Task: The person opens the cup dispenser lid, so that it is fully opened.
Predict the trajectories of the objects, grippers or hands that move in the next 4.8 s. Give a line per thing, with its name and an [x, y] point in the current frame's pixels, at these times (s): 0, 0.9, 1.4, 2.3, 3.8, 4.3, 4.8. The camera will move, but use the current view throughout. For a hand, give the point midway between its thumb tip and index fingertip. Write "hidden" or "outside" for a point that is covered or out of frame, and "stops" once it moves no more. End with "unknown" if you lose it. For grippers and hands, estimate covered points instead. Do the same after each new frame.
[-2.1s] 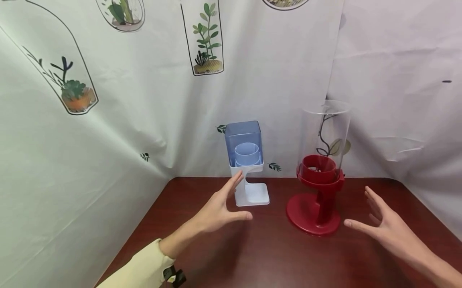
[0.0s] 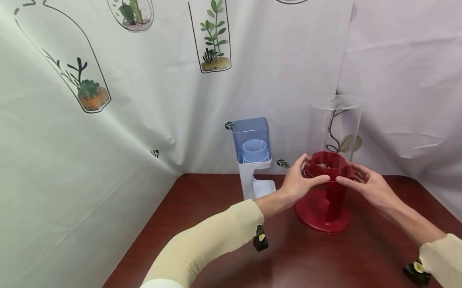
red cup dispenser stand: [328, 192] [318, 207] [302, 223] [294, 229] stops
clear cylindrical dispenser cover: [334, 138] [318, 146] [302, 161] [292, 166] stops
left hand: [316, 165] [301, 175] [285, 189] [274, 199] [275, 133] [285, 123] [289, 129]
right hand: [344, 170] [331, 182] [317, 198] [310, 207] [300, 196] [295, 204] [294, 207]

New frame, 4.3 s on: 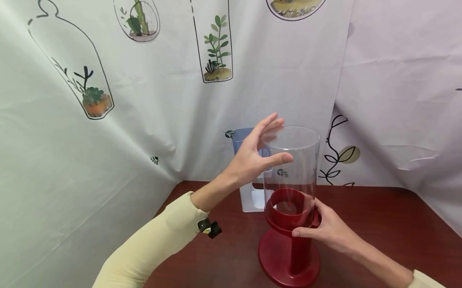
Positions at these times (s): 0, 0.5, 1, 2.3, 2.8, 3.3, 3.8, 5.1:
clear cylindrical dispenser cover: [291, 174] [292, 173] [290, 173] [287, 172] [287, 170] [286, 170] [283, 168] [217, 176]
left hand: [284, 131] [288, 137] [283, 136] [279, 135] [279, 135] [278, 131] [273, 126] [202, 137]

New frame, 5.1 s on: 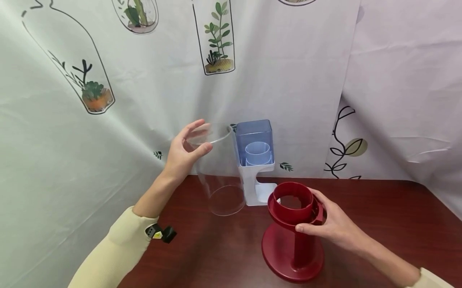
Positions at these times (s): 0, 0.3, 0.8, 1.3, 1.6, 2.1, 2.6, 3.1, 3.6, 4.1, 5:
red cup dispenser stand: [297, 234] [297, 233] [297, 233] [298, 233] [298, 233] [299, 233] [301, 225] [308, 207] [310, 196] [310, 190] [309, 189]
clear cylindrical dispenser cover: [219, 171] [208, 178] [202, 185] [197, 189] stops
left hand: [203, 132] [194, 145] [188, 158] [182, 166] [183, 169] stops

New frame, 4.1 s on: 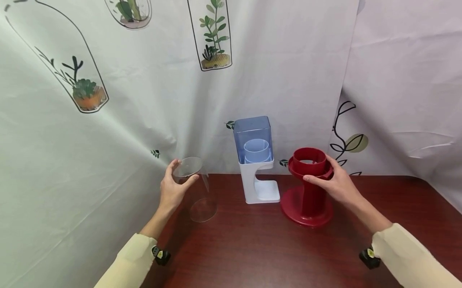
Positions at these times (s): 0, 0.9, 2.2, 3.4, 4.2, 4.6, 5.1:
white cup dispenser base: [251, 175] [251, 175] [251, 175] [251, 176] [251, 176] [250, 178] [246, 186]
translucent blue square dispenser lid: [253, 138] [253, 138] [253, 138] [253, 139] [253, 138] [251, 140] [247, 145]
left hand: [182, 168] [182, 168] [216, 152] [243, 151] [247, 154] [244, 156] [239, 161]
right hand: [314, 166] [315, 165] [314, 166] [314, 165] [308, 165] [293, 175] [279, 187]

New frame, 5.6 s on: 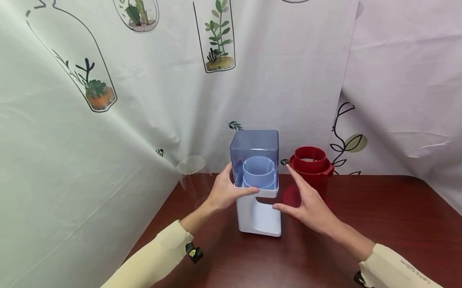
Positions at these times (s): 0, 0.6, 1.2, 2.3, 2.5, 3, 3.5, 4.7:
white cup dispenser base: [251, 203] [266, 224] [273, 231] stops
translucent blue square dispenser lid: [255, 158] [270, 174] [274, 181] stops
left hand: [248, 176] [262, 192] [267, 201] stops
right hand: [278, 187] [285, 196] [287, 203] [284, 184] [285, 174] [282, 161] stops

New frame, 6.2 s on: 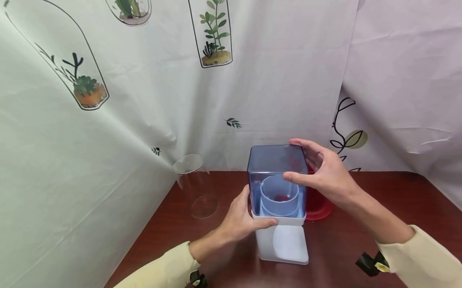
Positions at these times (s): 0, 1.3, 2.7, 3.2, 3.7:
translucent blue square dispenser lid: [277, 179] [285, 174] [321, 173] [337, 177] [350, 183]
right hand: [285, 159] [295, 152] [341, 155] [360, 162] [378, 168]

